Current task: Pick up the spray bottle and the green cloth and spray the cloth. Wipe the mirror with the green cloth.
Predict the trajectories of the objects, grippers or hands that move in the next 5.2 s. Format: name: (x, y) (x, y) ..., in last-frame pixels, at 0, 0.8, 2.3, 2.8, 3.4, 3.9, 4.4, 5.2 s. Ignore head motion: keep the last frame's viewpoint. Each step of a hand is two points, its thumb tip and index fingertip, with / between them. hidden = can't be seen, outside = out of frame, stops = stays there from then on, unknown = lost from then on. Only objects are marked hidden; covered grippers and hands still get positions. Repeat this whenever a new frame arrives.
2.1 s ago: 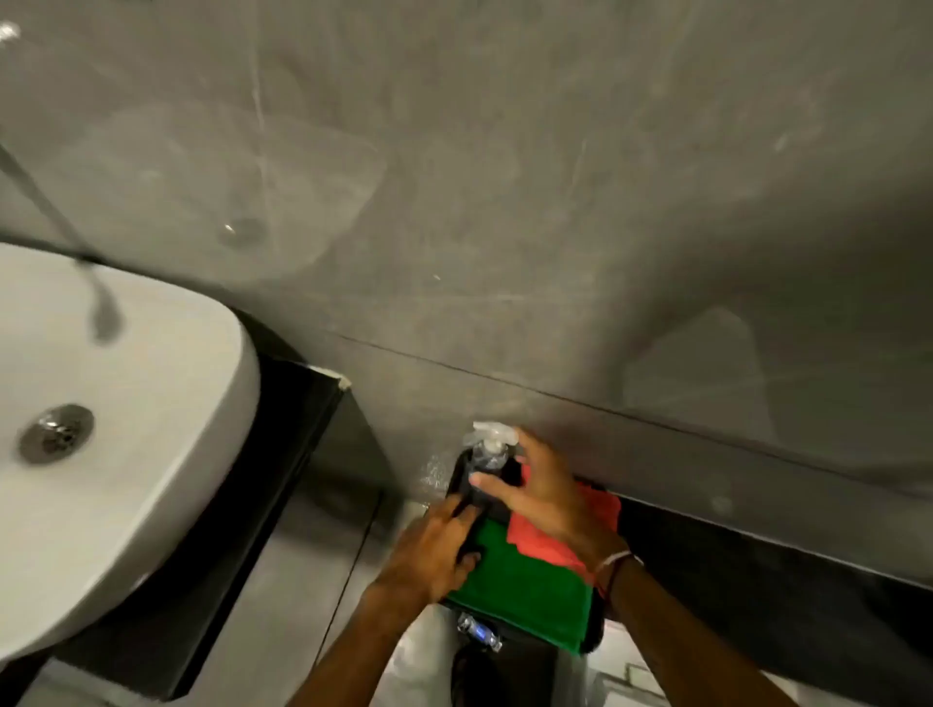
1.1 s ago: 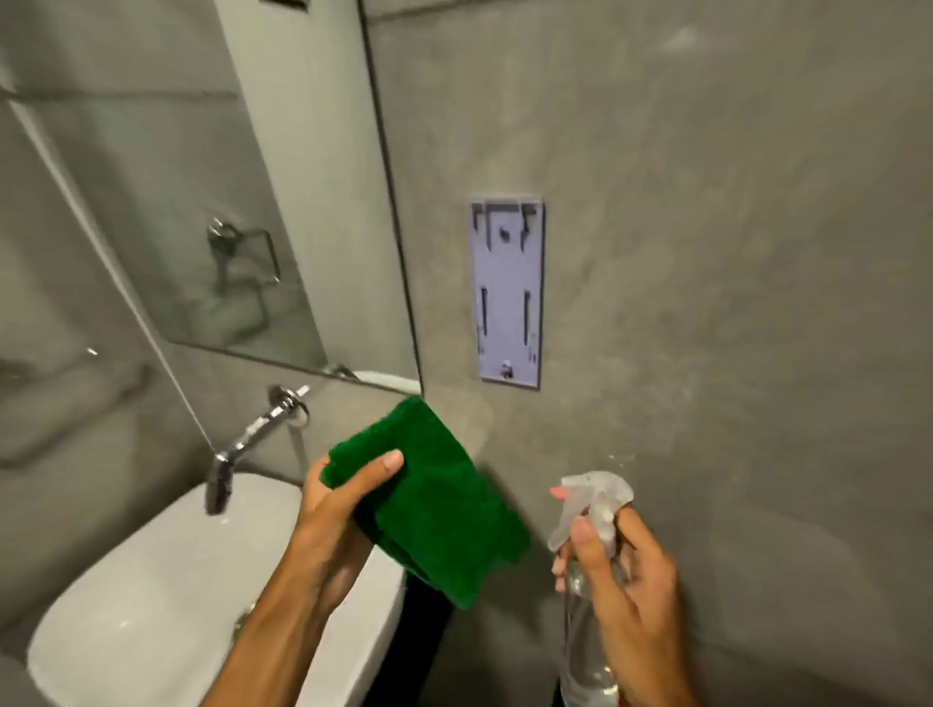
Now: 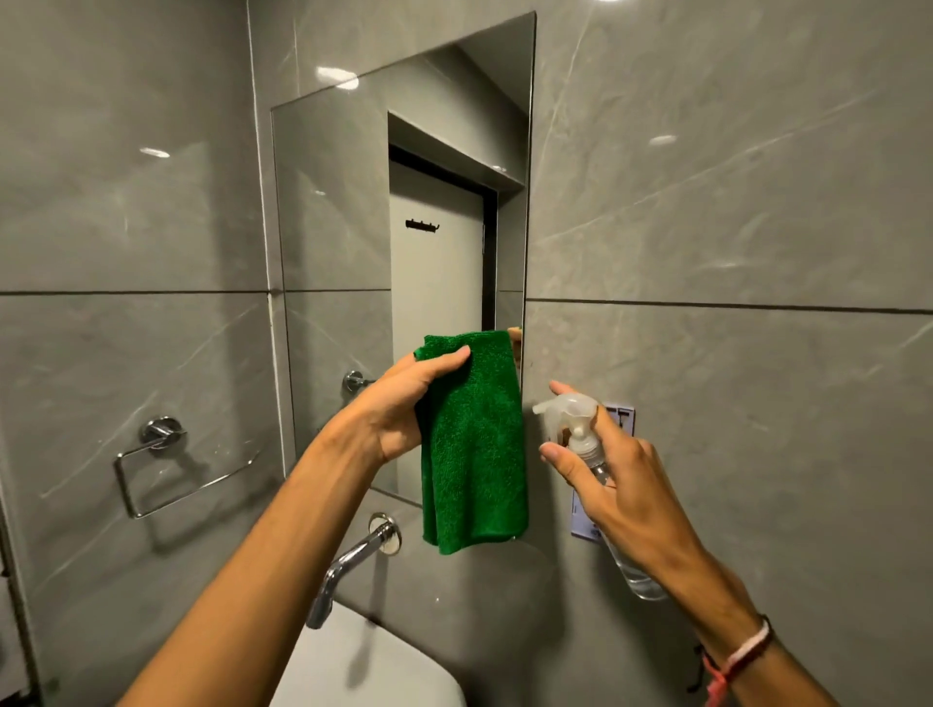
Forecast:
clear spray bottle: (605, 496) outside hidden hidden hidden hidden hidden hidden
green cloth: (474, 442) (535, 556) (511, 474) (510, 255) (510, 90) (316, 195) (334, 445) (498, 228)
left hand: (477, 357)/(491, 363) (526, 471)/(542, 472) (488, 372)/(509, 377) unknown
right hand: (542, 446)/(549, 381) (638, 665)/(619, 644) (531, 381)/(516, 383) (470, 259)/(498, 253) (577, 158)/(574, 86) (540, 167)/(554, 99) (536, 164)/(547, 88) (579, 152)/(595, 80)

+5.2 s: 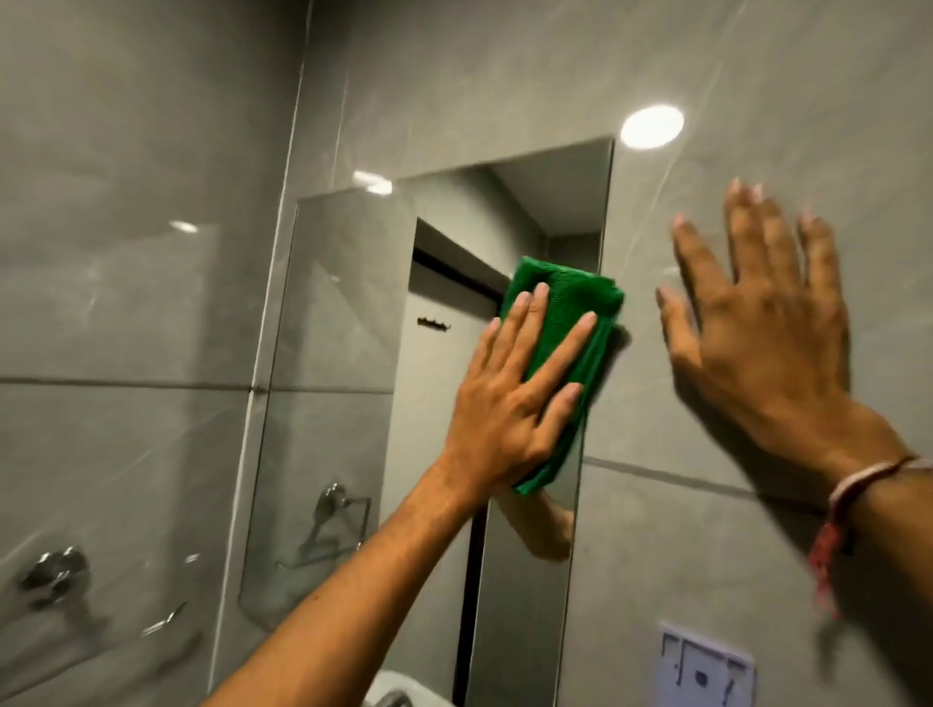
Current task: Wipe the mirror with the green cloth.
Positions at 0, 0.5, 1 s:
green cloth: (558, 364) (394, 676) (542, 625)
left hand: (565, 381)/(568, 317) (374, 640)/(335, 641) (578, 654)/(562, 573)
right hand: (671, 285)/(696, 206) (661, 288)/(700, 214) (700, 358)/(715, 282)

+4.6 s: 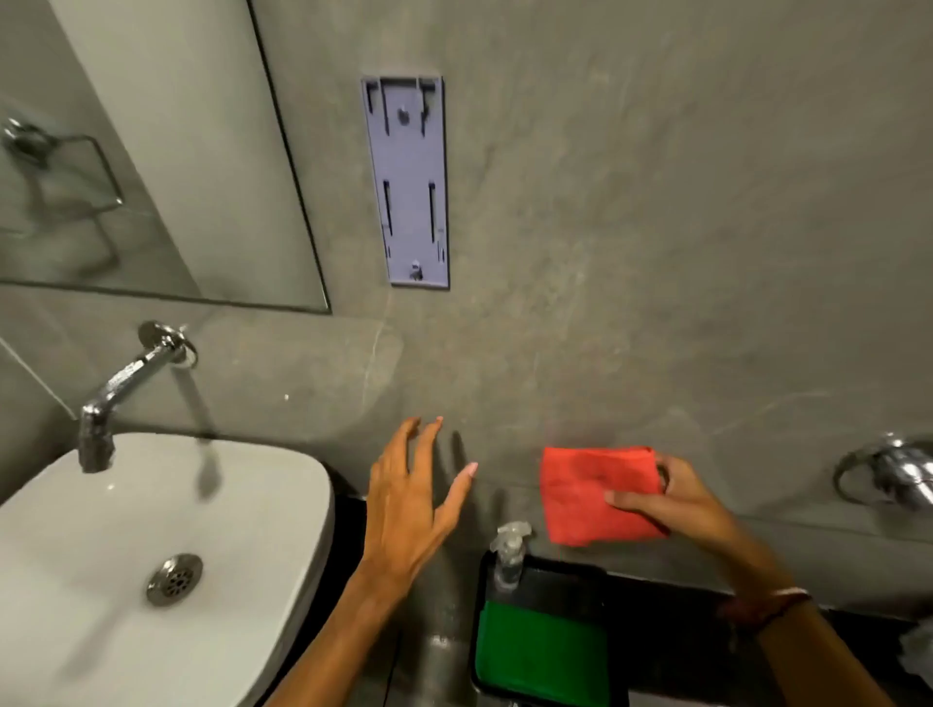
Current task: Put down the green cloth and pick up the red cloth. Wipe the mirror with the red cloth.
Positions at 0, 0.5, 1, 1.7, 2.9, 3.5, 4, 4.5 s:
red cloth: (601, 494) (367, 314) outside hidden outside outside (39, 255) outside
left hand: (468, 469)/(440, 429) (286, 267)/(375, 254) unknown
right hand: (616, 513)/(614, 480) (374, 275)/(393, 225) outside outside unknown

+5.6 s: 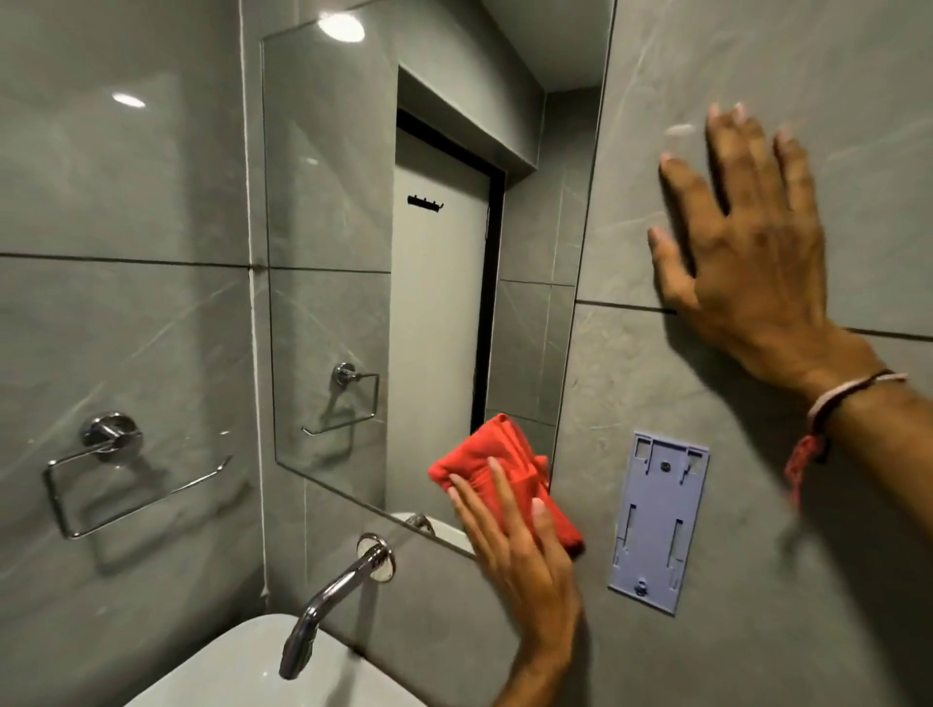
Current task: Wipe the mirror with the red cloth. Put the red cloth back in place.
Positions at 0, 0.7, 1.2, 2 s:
red cloth: (504, 484) (605, 302) (825, 394) outside
left hand: (538, 499)/(491, 463) (647, 363)/(554, 228) (725, 419)/(697, 358) outside
right hand: (658, 225)/(681, 143) (608, 309)/(636, 259) (847, 431)/(885, 367) outside

